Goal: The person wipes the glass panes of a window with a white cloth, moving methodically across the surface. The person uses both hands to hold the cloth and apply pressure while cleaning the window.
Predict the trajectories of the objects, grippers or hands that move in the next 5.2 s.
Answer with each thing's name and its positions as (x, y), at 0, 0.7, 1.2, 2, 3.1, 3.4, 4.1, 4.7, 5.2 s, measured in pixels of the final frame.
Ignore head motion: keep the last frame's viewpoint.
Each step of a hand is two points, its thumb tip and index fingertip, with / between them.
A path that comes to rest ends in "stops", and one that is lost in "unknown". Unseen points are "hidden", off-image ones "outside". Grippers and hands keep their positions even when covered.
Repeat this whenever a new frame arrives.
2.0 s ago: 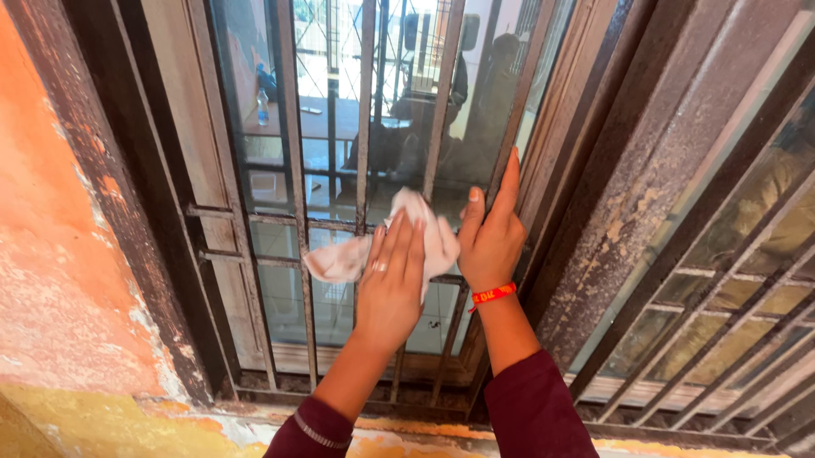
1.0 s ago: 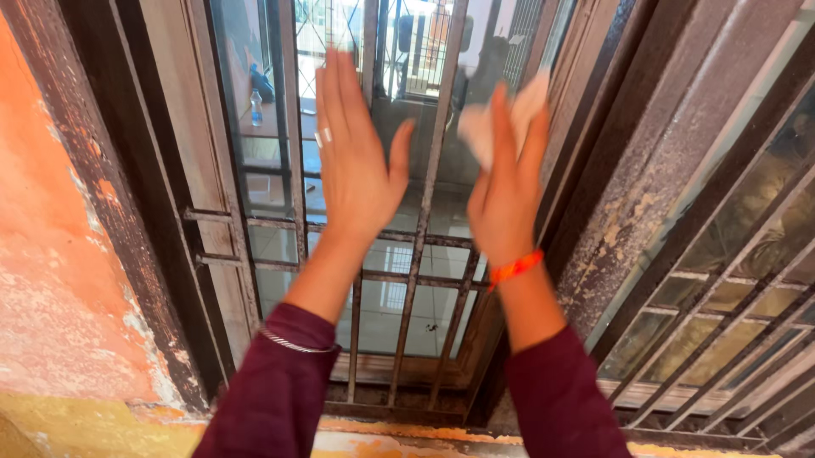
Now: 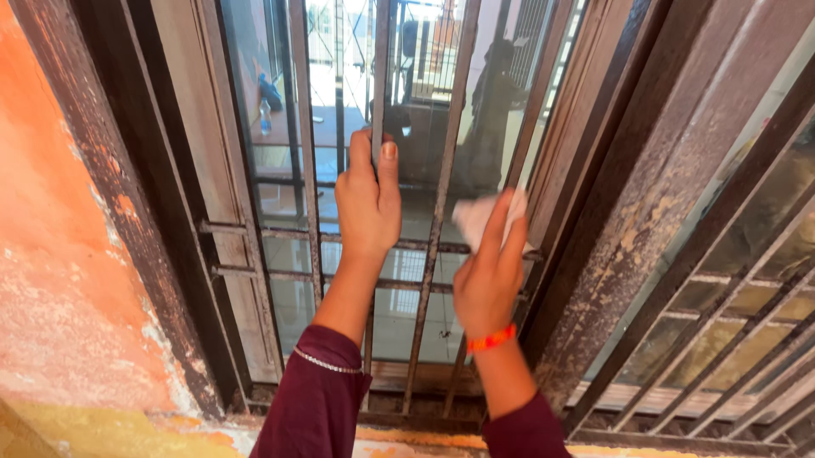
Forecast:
white cloth: (488, 220) (420, 215) (445, 98) (422, 172) (443, 248) (419, 265) (528, 213) (562, 165) (545, 215)
left hand: (387, 141)/(385, 136) (375, 147)/(390, 167) (376, 149)/(390, 166) (375, 144)/(389, 164) (375, 145)/(379, 149) (380, 147)/(374, 149) (387, 151)/(368, 142) (391, 217)/(358, 180) (388, 235)/(357, 200)
right hand: (486, 240)/(508, 183) (431, 238)/(437, 179) (449, 142)/(479, 73) (439, 192)/(429, 144) (450, 285)/(420, 260) (413, 295)/(393, 276) (523, 259)/(517, 212) (555, 206)/(551, 157) (537, 246)/(534, 211)

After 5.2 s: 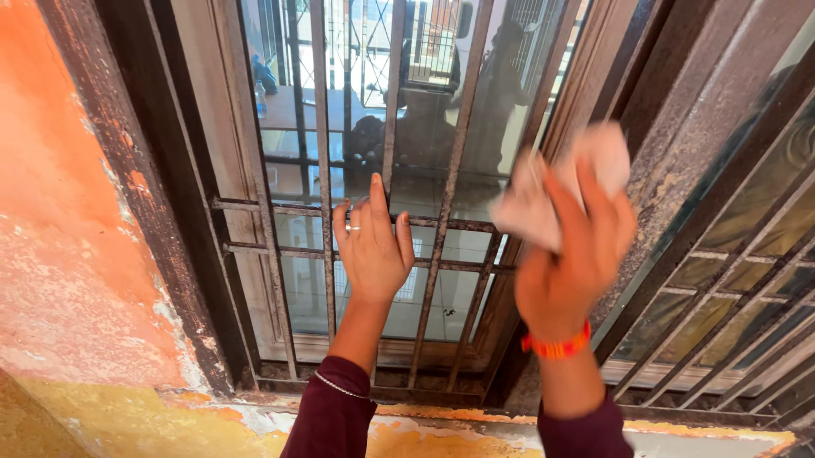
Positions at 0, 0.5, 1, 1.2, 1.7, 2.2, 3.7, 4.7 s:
white cloth: (560, 187) (483, 237) (442, 178) (438, 252) (513, 181) (543, 215) (601, 87) (441, 158)
right hand: (551, 218)/(550, 183) (490, 274)/(473, 227) (438, 217)/(422, 181) (432, 290)/(415, 257) (504, 214)/(488, 182) (533, 262)/(537, 225) (622, 139)/(618, 96) (453, 196)/(438, 157)

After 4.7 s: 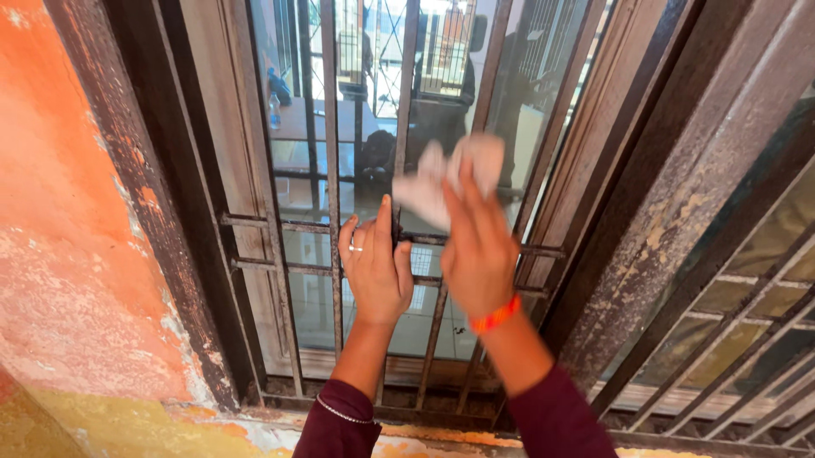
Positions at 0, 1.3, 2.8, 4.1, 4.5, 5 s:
white cloth: (451, 178) (462, 172) (450, 207) (419, 130) (393, 272) (421, 119)
left hand: (406, 236)/(383, 197) (404, 243)/(376, 212) (403, 250)/(383, 210) (418, 168)/(432, 94) (393, 275)/(405, 242) (403, 142)/(404, 62)
right hand: (464, 217)/(448, 177) (485, 210)/(474, 171) (458, 253)/(444, 207) (520, 154)/(569, 99) (531, 165)/(574, 125) (531, 164)/(572, 126)

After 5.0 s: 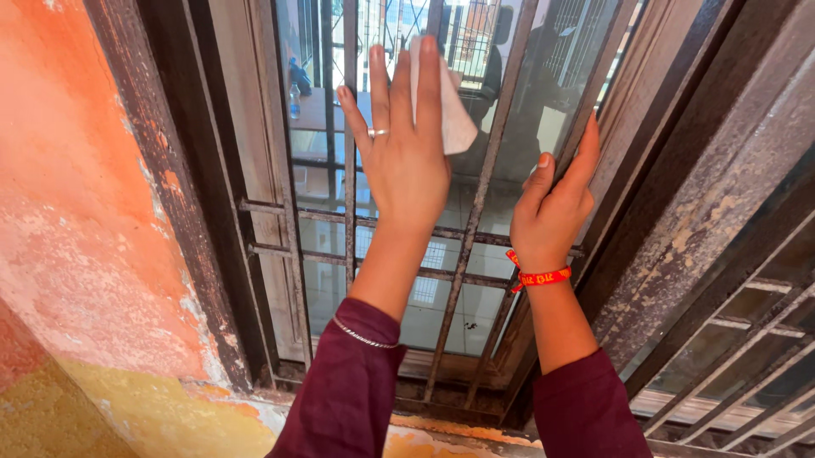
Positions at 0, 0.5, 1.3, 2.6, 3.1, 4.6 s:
white cloth: (439, 102) (418, 78) (433, 115) (410, 176) (455, 181) (422, 206)
left hand: (420, 126)/(425, 41) (383, 113)/(377, 35) (439, 137)/(437, 81) (417, 182)/(383, 139) (440, 203)/(431, 155) (408, 208)/(398, 159)

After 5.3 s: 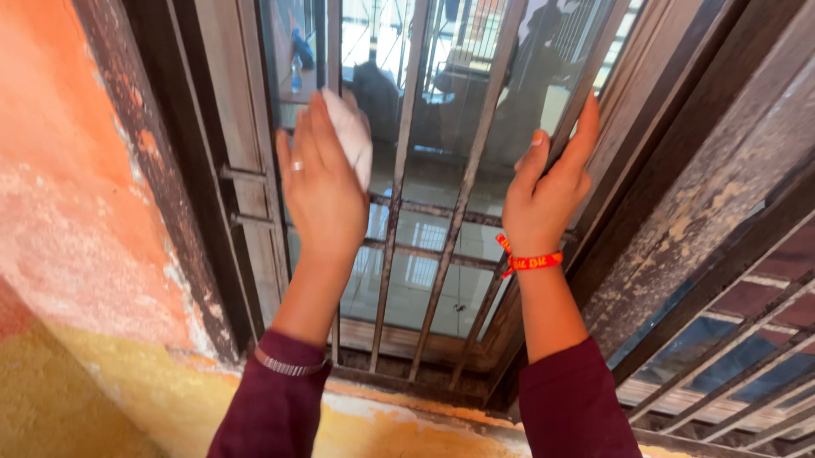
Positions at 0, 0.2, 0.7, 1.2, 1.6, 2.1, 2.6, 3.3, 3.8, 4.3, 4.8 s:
white cloth: (348, 137) (335, 200) (360, 85) (262, 43) (279, 147) (257, 75) (277, 171) (373, 206) (357, 100) (303, 128) (350, 188)
left hand: (348, 151)/(315, 98) (329, 232)/(309, 185) (348, 107)/(332, 40) (273, 69)/outside (301, 183)/(262, 134) (262, 116)/(219, 45) (275, 206)/(250, 167) (357, 226)/(356, 164) (349, 126)/(356, 22) (306, 127)/(255, 66) (350, 200)/(339, 137)

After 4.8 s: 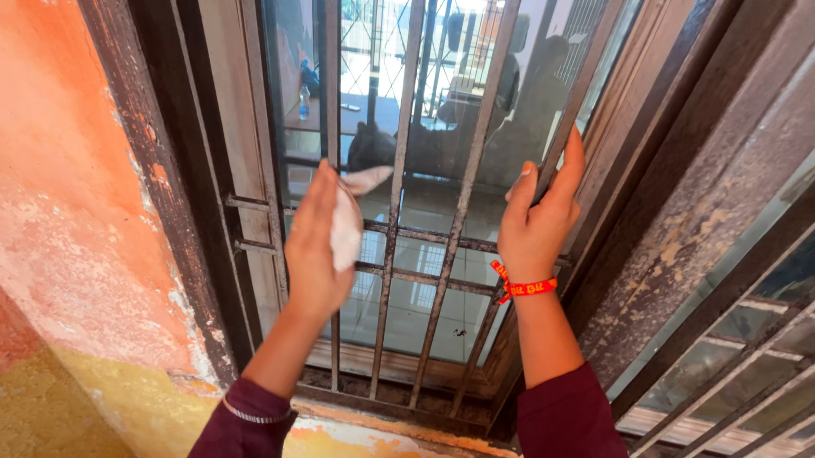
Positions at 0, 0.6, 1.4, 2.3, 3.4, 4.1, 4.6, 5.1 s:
white cloth: (346, 216) (380, 144) (336, 94) (358, 170) (401, 131) (421, 204) (363, 179) outside
left hand: (347, 227)/(336, 169) (419, 166)/(334, 87) (350, 115)/(310, 65) (343, 208)/(323, 145) (377, 176)/(354, 101) (380, 227)/(396, 166) (341, 203)/(349, 149) (346, 32)/outside

